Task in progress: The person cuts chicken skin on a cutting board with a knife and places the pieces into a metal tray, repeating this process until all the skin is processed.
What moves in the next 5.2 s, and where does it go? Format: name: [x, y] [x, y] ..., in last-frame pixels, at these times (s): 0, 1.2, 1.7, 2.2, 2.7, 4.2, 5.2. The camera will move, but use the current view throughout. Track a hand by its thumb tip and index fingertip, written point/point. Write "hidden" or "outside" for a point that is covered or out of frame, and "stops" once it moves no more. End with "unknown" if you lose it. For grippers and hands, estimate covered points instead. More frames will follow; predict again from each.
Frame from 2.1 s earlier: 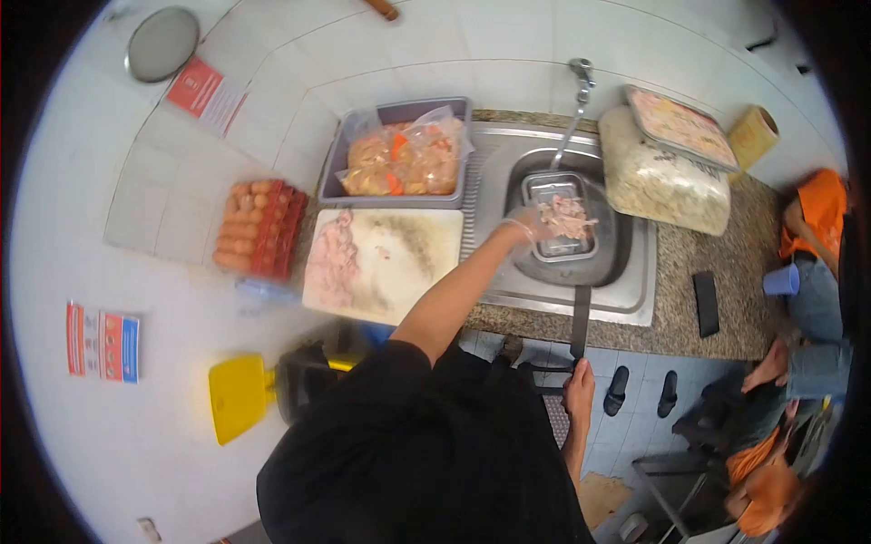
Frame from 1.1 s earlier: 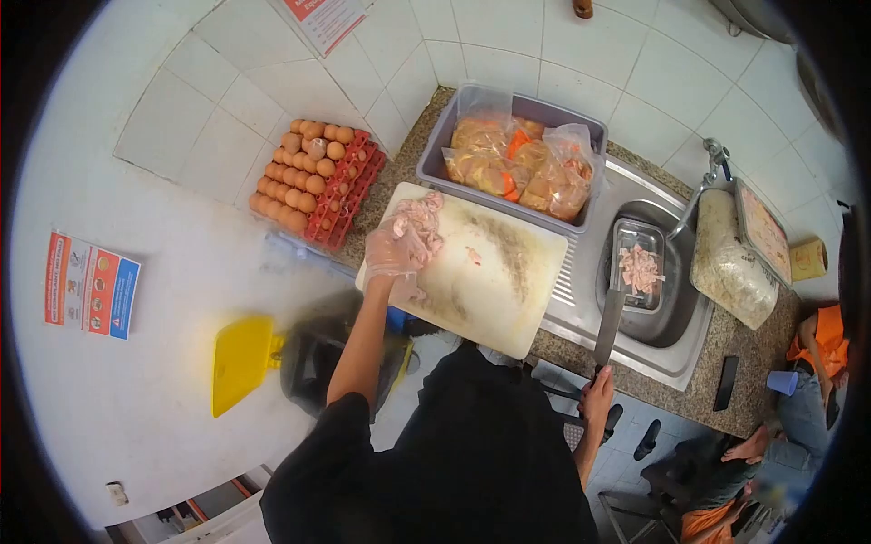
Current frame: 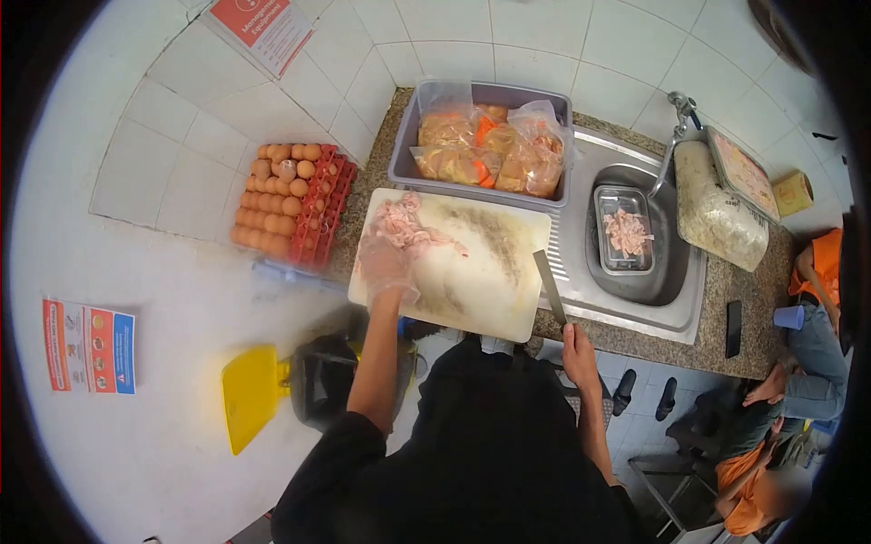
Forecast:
kitchen knife: [554, 298] [527, 284] [527, 281] [528, 267] [527, 271] [490, 246] [480, 274]
chicken skin piece: [438, 241] [482, 269] [492, 268] [496, 264] [490, 268] [501, 259] [491, 263]
left hand: [414, 237]/[389, 230] [454, 266]/[466, 270] [484, 273]/[481, 261] [473, 275]/[470, 268] [468, 283]/[463, 280] [488, 275]/[492, 264] [467, 292]/[472, 279]
right hand: [568, 325]/[565, 337] [540, 311]/[545, 319] [542, 305]/[548, 309] [538, 290]/[546, 295] [540, 297]/[545, 305] [507, 270]/[514, 275] [494, 297]/[502, 300]

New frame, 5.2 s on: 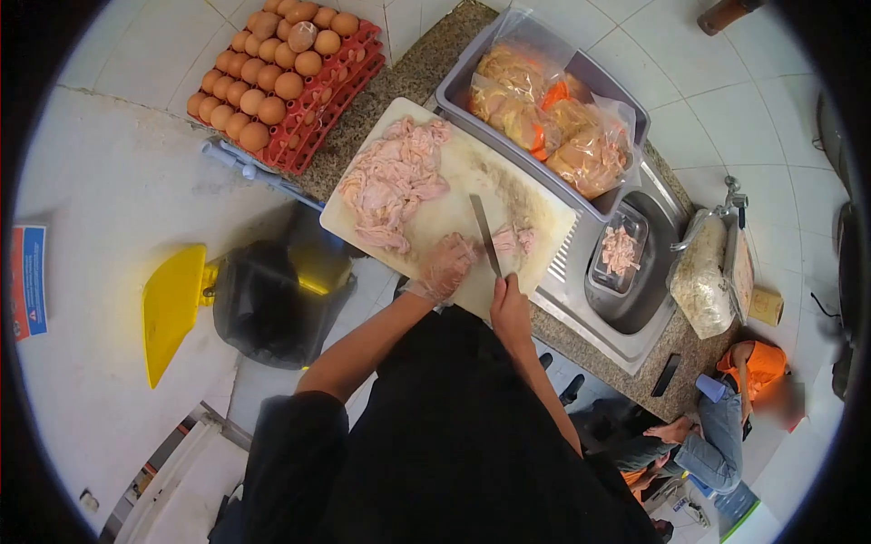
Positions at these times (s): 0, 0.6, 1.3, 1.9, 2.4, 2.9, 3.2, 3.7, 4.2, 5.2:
kitchen knife: [490, 248] [487, 231] [585, 323] [610, 368] [611, 366] [612, 359] [605, 361] [595, 318] [567, 302] [563, 290]
chicken skin piece: [506, 241] [517, 240] [535, 246] hidden hidden hidden hidden hidden hidden hidden
chicken skin strip: hidden hidden hidden hidden hidden hidden hidden hidden [436, 143] [509, 226]
left hand: [470, 263]/[480, 251] [463, 237]/[468, 228] [539, 245]/[529, 242] [636, 267]/[628, 260] [551, 263]/[548, 247] [595, 253]/[588, 248] [613, 268]/[613, 247] [395, 175]/[385, 171] [469, 162]/[449, 162] [430, 177]/[409, 159]
right hand: [499, 280]/[503, 284] [506, 266]/[510, 270] [585, 353]/[567, 356] [605, 393]/[589, 395] [606, 389]/[588, 393] [608, 386]/[592, 389] [602, 387]/[584, 391] [595, 347]/[580, 354] [571, 332]/[557, 340] [568, 324]/[560, 328]

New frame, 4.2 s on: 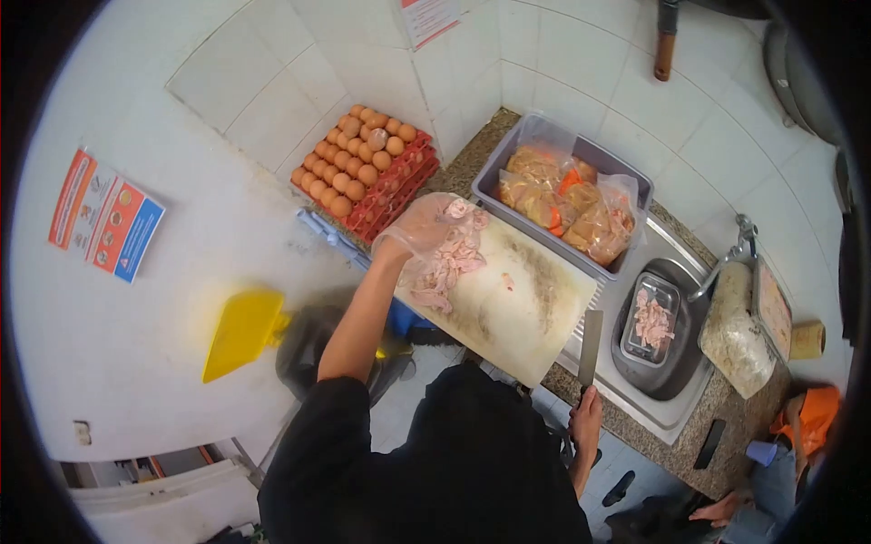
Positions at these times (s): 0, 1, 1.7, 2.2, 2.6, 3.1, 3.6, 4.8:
kitchen knife: [588, 359] [579, 343] [561, 325] [587, 346] [599, 359] [563, 314] [512, 271] [496, 291]
chicken skin strip: [457, 211] [531, 290] [544, 284] hidden hidden hidden hidden hidden
chicken skin piece: hidden hidden hidden hidden [525, 293] [517, 294] [501, 292] [478, 295]
left hand: [473, 218]/[464, 222] [464, 246]/[451, 235] [516, 293]/[514, 284] [473, 285]/[479, 273] [527, 290]/[536, 286] [501, 301]/[502, 297] [500, 303]/[506, 296] [481, 304]/[486, 295]
right hand: [592, 386]/[581, 397] [584, 373]/[579, 381] [564, 356]/[564, 365] [591, 375]/[584, 384] [599, 388]/[591, 396] [566, 340]/[571, 347] [517, 297]/[525, 304] [502, 315]/[510, 321]

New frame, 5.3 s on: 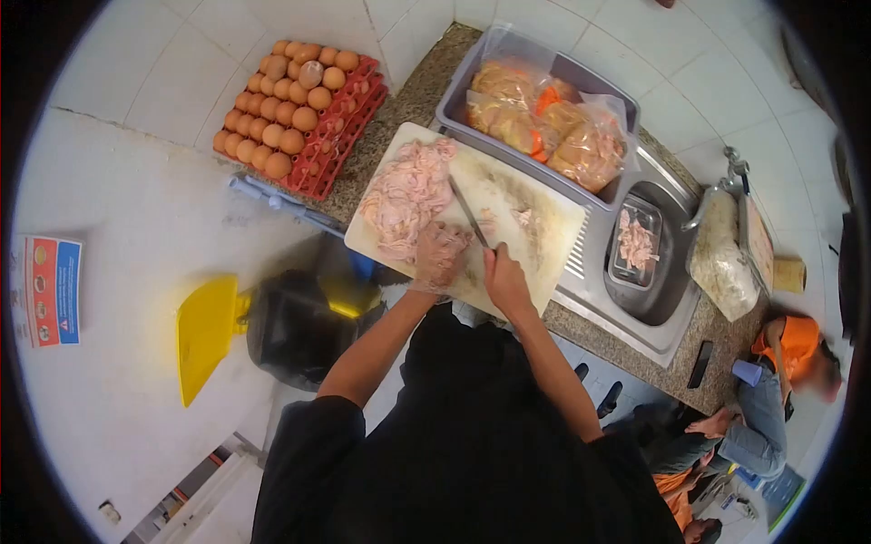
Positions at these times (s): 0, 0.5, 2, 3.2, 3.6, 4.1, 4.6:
kitchen knife: [474, 223] [473, 227] [493, 241] [558, 266] [540, 260] [547, 253] [539, 251]
chicken skin piece: [459, 238] [459, 239] [465, 237] [491, 256] [491, 249] [497, 242] [493, 241]
left hand: [465, 248]/[470, 238] [468, 244]/[466, 241] [464, 245]/[467, 237] [487, 254]/[487, 259] [473, 256]/[471, 268] [474, 255]/[457, 253] [468, 256]/[465, 250]
right hand: [487, 257]/[499, 259] [486, 257]/[499, 260] [505, 265]/[513, 268] [566, 300]/[565, 306] [546, 292]/[550, 298] [554, 287]/[561, 292] [546, 282]/[550, 289]

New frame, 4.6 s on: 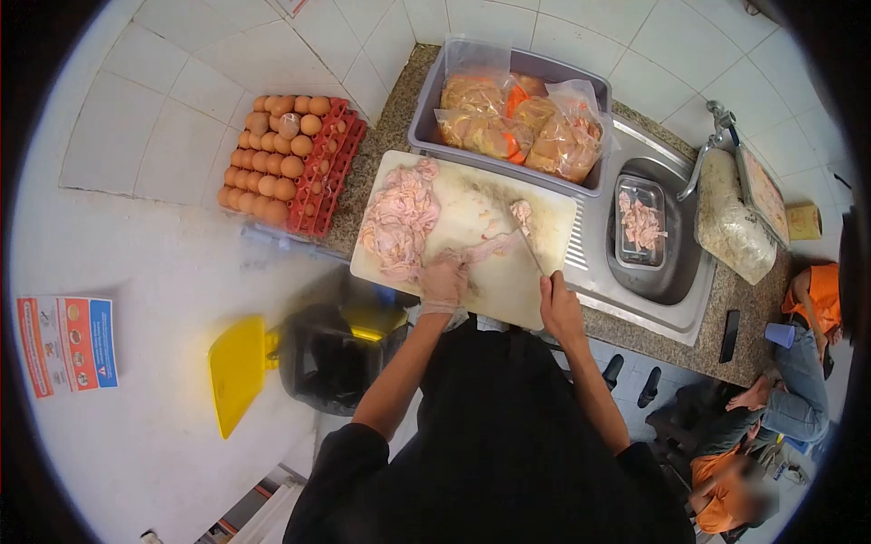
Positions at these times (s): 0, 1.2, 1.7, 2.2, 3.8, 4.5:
kitchen knife: [532, 250] [529, 256] [493, 226] [524, 290] [639, 326] [651, 333]
chicken skin piece: [487, 249] [499, 240] [500, 238] [505, 237] [501, 209] hidden
left hand: [465, 267]/[461, 262] [477, 257]/[483, 251] [477, 257]/[484, 252] [482, 257]/[487, 253] [498, 187]/[504, 190] [563, 244]/[556, 234]
right hand: [543, 280]/[550, 286] [536, 290]/[542, 294] [504, 256]/[514, 261] [535, 318]/[544, 321] [642, 352]/[631, 356] [653, 359]/[638, 367]

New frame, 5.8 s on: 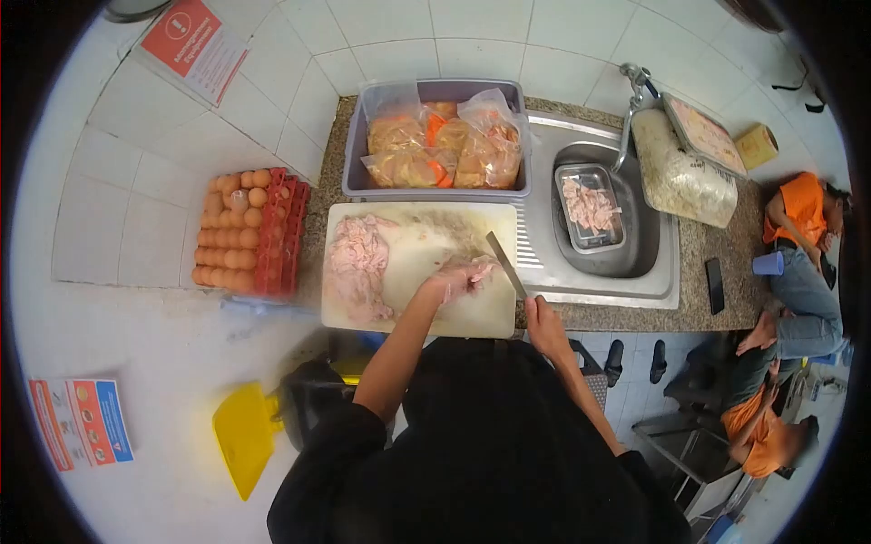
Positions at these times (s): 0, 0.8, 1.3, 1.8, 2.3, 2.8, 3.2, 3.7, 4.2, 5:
kitchen knife: [512, 275] [511, 267] [493, 272] [515, 297] [491, 282] [486, 269] [513, 272] [542, 269] [492, 287] [447, 284]
chicken skin strip: [479, 269] [486, 264] [478, 264] [478, 265] [462, 274] [459, 276] [468, 256] [474, 246] [442, 285] [450, 276]
left hand: [490, 264]/[495, 271] [479, 276]/[476, 271] [473, 277]/[479, 267] [470, 275]/[474, 269] [462, 290]/[462, 285] [465, 284]/[459, 285] [482, 261]/[468, 253] [458, 234]/[466, 232] [411, 300]/[417, 301] [435, 296]/[439, 291]
right hand: [530, 299]/[532, 306] [530, 294]/[536, 298] [510, 296]/[519, 298] [531, 321]/[539, 321] [511, 305]/[517, 306] [508, 291]/[517, 294] [532, 298]/[535, 304] [560, 298]/[557, 307] [513, 308]/[520, 311] [465, 305]/[474, 308]

